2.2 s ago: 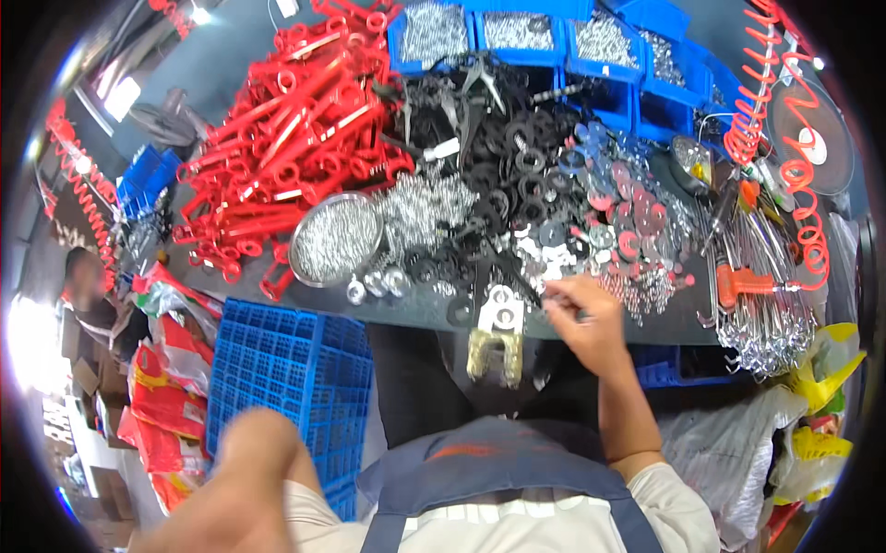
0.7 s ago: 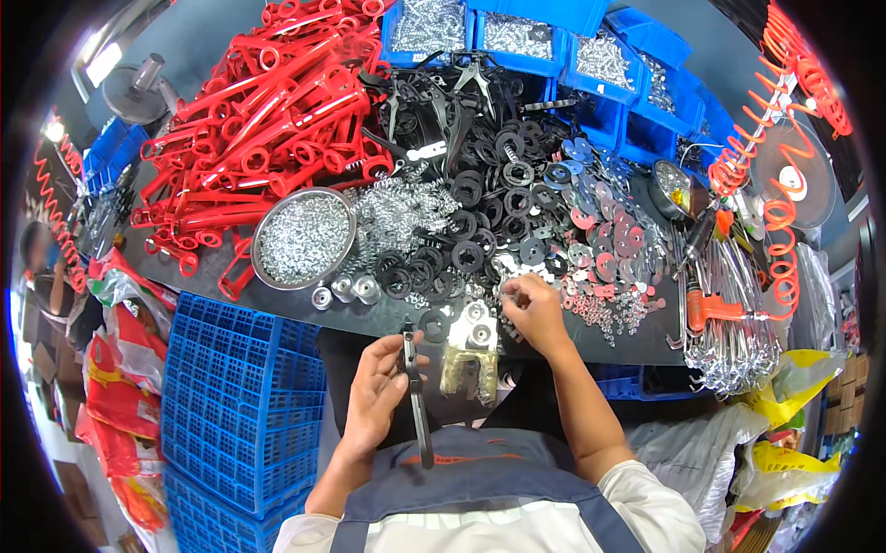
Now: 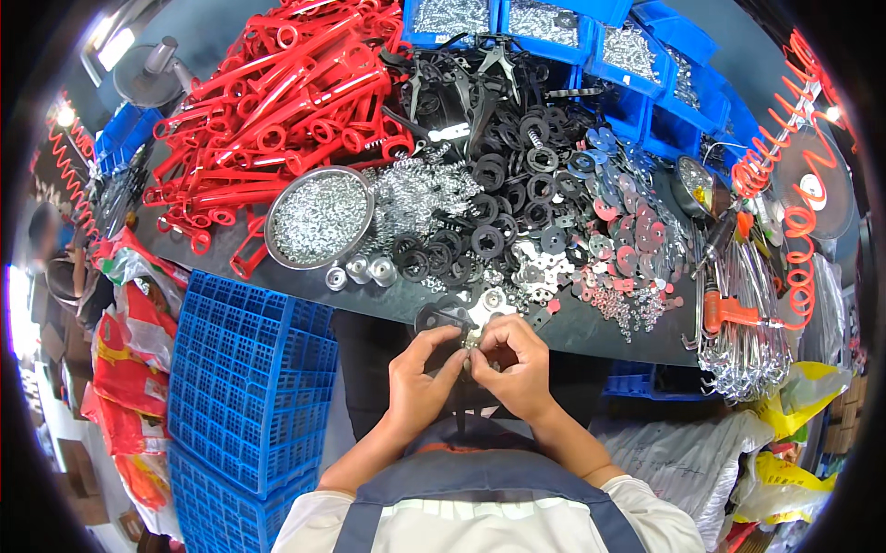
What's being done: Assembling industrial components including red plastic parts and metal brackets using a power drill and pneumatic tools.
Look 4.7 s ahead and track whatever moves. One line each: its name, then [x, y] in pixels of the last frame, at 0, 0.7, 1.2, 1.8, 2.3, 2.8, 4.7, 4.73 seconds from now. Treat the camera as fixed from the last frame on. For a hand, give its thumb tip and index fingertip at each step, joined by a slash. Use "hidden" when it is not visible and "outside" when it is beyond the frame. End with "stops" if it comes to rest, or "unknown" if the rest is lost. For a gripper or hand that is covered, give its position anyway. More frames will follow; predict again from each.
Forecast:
black caulking gun handle: [454, 371] [440, 370] [414, 346] [449, 396] [451, 415] [386, 365] [402, 354] [417, 345]
hooked steel plunger rod: hidden hidden hidden hidden hidden [694, 320] [501, 383] [513, 381]
small steel spring: [469, 346] [455, 349] [431, 341] hidden hidden hidden hidden hidden
small steel push plate: hidden hidden [543, 308] [461, 367] [457, 347] [391, 337] hidden hidden
left hand: [463, 355]/[453, 332] [451, 357]/[441, 340] [423, 347]/[418, 333] [448, 354]/[444, 345] [456, 381]/[442, 332] [396, 358]/[394, 298] [440, 401]/[464, 370] [439, 403]/[466, 375]
right hand: [471, 354]/[485, 348] [459, 360]/[467, 352] [537, 312]/[559, 303] [473, 381]/[472, 368] [469, 379]/[465, 362] [683, 352]/[674, 364] [462, 392]/[468, 350] [461, 384]/[466, 349]

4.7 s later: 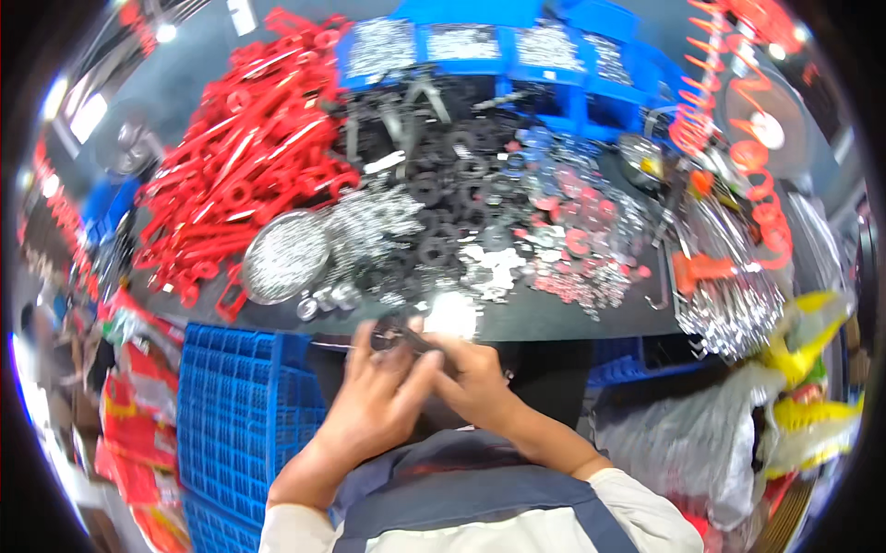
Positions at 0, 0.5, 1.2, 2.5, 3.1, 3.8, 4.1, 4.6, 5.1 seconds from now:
black caulking gun handle: [388, 339] [372, 428] [383, 374] [441, 411] [418, 417] [429, 401] [439, 392] stops
hooked steel plunger rod: [471, 359] [474, 380] [478, 396] hidden [490, 422] [494, 407] [504, 406] [503, 405] [499, 396]
black plastic ring: hidden hidden [537, 251] [477, 378] [453, 378] [459, 362] [474, 353] [475, 357] [480, 359]
left hand: [412, 385]/[426, 355] [399, 449]/[396, 405] [421, 369]/[433, 350] [481, 404]/[480, 396] [459, 412]/[459, 400] [466, 395]/[467, 382] [475, 384]/[476, 372] [479, 385]/[482, 371] [485, 390]/[480, 379]
right hand: [429, 369]/[429, 339] [426, 432]/[413, 377] [525, 272]/[527, 271] [487, 395]/[481, 383] [485, 289]/[487, 286] [513, 275]/[512, 264] [499, 255]/[502, 246] [469, 329]/[463, 312] [474, 334]/[466, 316]

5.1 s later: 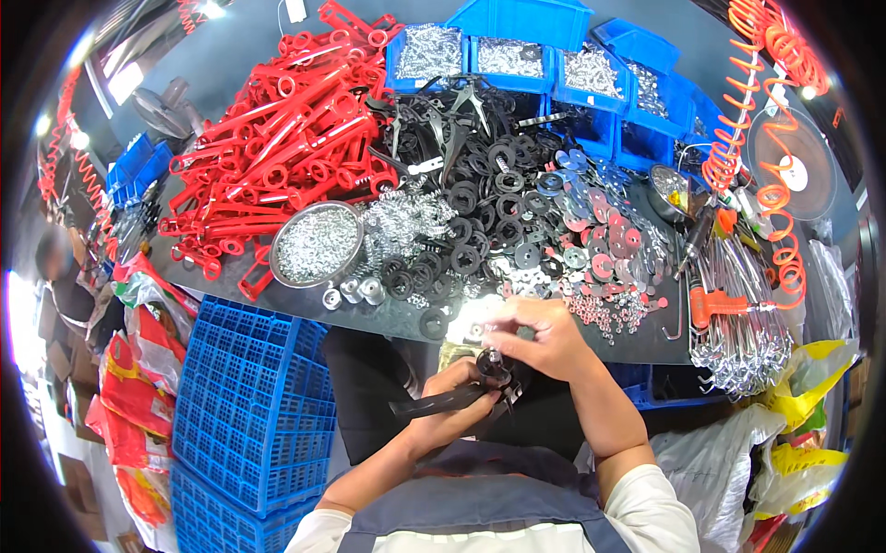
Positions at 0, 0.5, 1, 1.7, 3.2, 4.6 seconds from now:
black caulking gun handle: [454, 397] [461, 385] [476, 419] [374, 381] [440, 439] [466, 418]
hooked steel plunger rod: [508, 404] hidden hidden [466, 394] [506, 406] hidden
left hand: [495, 396]/[491, 385] [488, 386]/[490, 340] [512, 403]/[529, 373] [395, 358]/[396, 317] [478, 403]/[488, 378] [465, 415]/[479, 374]
right hand: [492, 340]/[485, 322] [510, 347]/[515, 319] [531, 374]/[504, 380] [497, 424]/[496, 412] [493, 429]/[495, 409] [544, 250]/[553, 248]

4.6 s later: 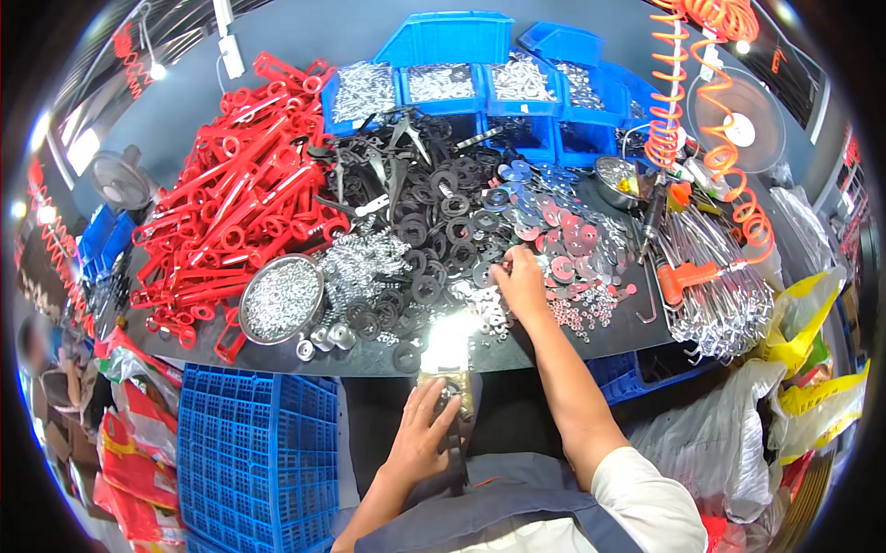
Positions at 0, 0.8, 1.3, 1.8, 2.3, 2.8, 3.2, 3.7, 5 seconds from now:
black caulking gun handle: [455, 442] [455, 435] [456, 433] [458, 439] [458, 439] [458, 439] [458, 439] [452, 449] [448, 465]
red caulking gun frame: [233, 332] [233, 332] [233, 332] [233, 332] [233, 332] [192, 303] [221, 296] [399, 333] [442, 357]
left hand: [456, 439]/[459, 398] [437, 424]/[438, 404] [442, 420]/[446, 409] [237, 330]/[226, 325] [186, 306]/[170, 306] [193, 322]/[202, 324] [231, 324]/[246, 318] [451, 417]/[439, 353] [459, 422]/[429, 387]
right hand: [500, 265]/[509, 260] [455, 380]/[452, 373] [459, 379]/[477, 383] [534, 325]/[539, 329] [531, 333]/[537, 335] [526, 327]/[532, 326] [496, 331]/[493, 317] [405, 333]/[409, 342] [451, 455]/[452, 455]

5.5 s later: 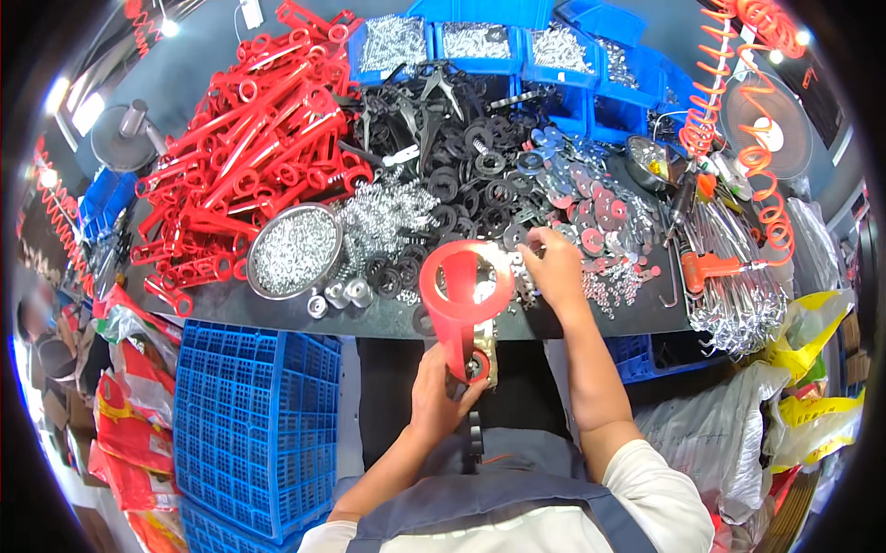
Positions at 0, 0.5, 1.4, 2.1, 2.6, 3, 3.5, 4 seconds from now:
red caulking gun frame: [462, 307] [466, 299] [462, 322] [460, 305] [460, 299] [419, 294] stops
orange pneumatic screwdriver: [703, 268] [703, 268] [703, 268] [703, 268] [703, 268] [703, 268] [689, 270] [628, 398]
round steel retaining disc: [533, 249] [537, 279] hidden [475, 359] [481, 363] [467, 374] stops
left hand: [480, 379]/[456, 338] [483, 377]/[452, 343] [472, 387]/[463, 359] [413, 366]/[406, 334] [304, 235]/[298, 226] [243, 217]/[249, 216] [228, 222]/[235, 212] [289, 327]/[295, 331]
right hand: [517, 251]/[527, 240] [534, 285]/[531, 266] [486, 391]/[481, 375] [488, 386]/[482, 374] [492, 388]/[489, 380] [686, 277]/[684, 264] [702, 269]/[700, 260] [624, 451]/[597, 409]

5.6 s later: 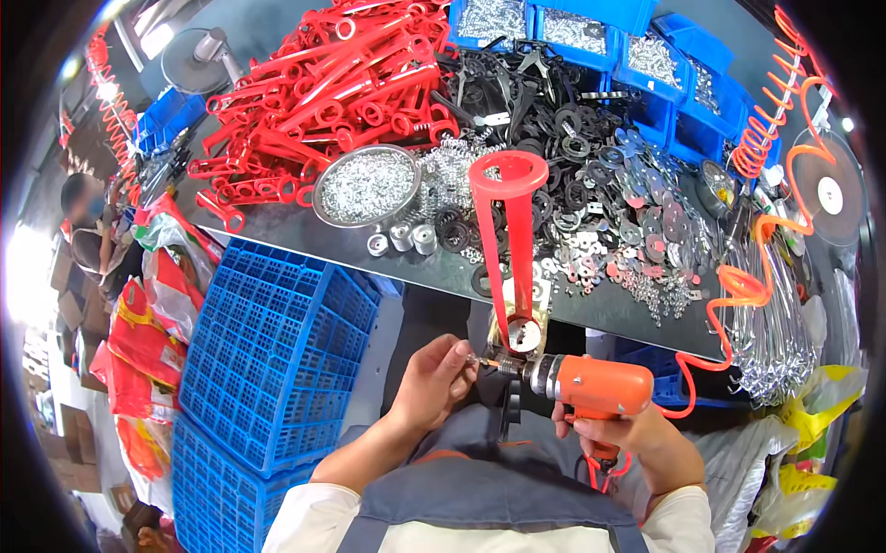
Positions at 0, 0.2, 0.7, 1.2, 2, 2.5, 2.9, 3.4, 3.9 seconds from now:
red caulking gun frame: [508, 242] [508, 242] [503, 243] [556, 316] [572, 307] [556, 261] stops
orange pneumatic screwdriver: [595, 387] [593, 401] [638, 355] [593, 348] [545, 324] [647, 377] [616, 395] [609, 394] [599, 398]
left hand: [461, 340]/[471, 359] [464, 338]/[472, 362] [517, 372]/[518, 353] [512, 378]/[522, 363] [515, 373]/[522, 364] [447, 347]/[456, 337] [445, 353]/[466, 362] [455, 367]/[470, 366] [449, 368]/[461, 374]
right hand: [576, 422]/[561, 391] [573, 435]/[557, 408] [621, 388]/[611, 357] [605, 357]/[582, 330] [570, 332]/[562, 320] [624, 415]/[617, 385] [587, 433]/[577, 404] [578, 431]/[571, 398] [568, 435]/[561, 404]

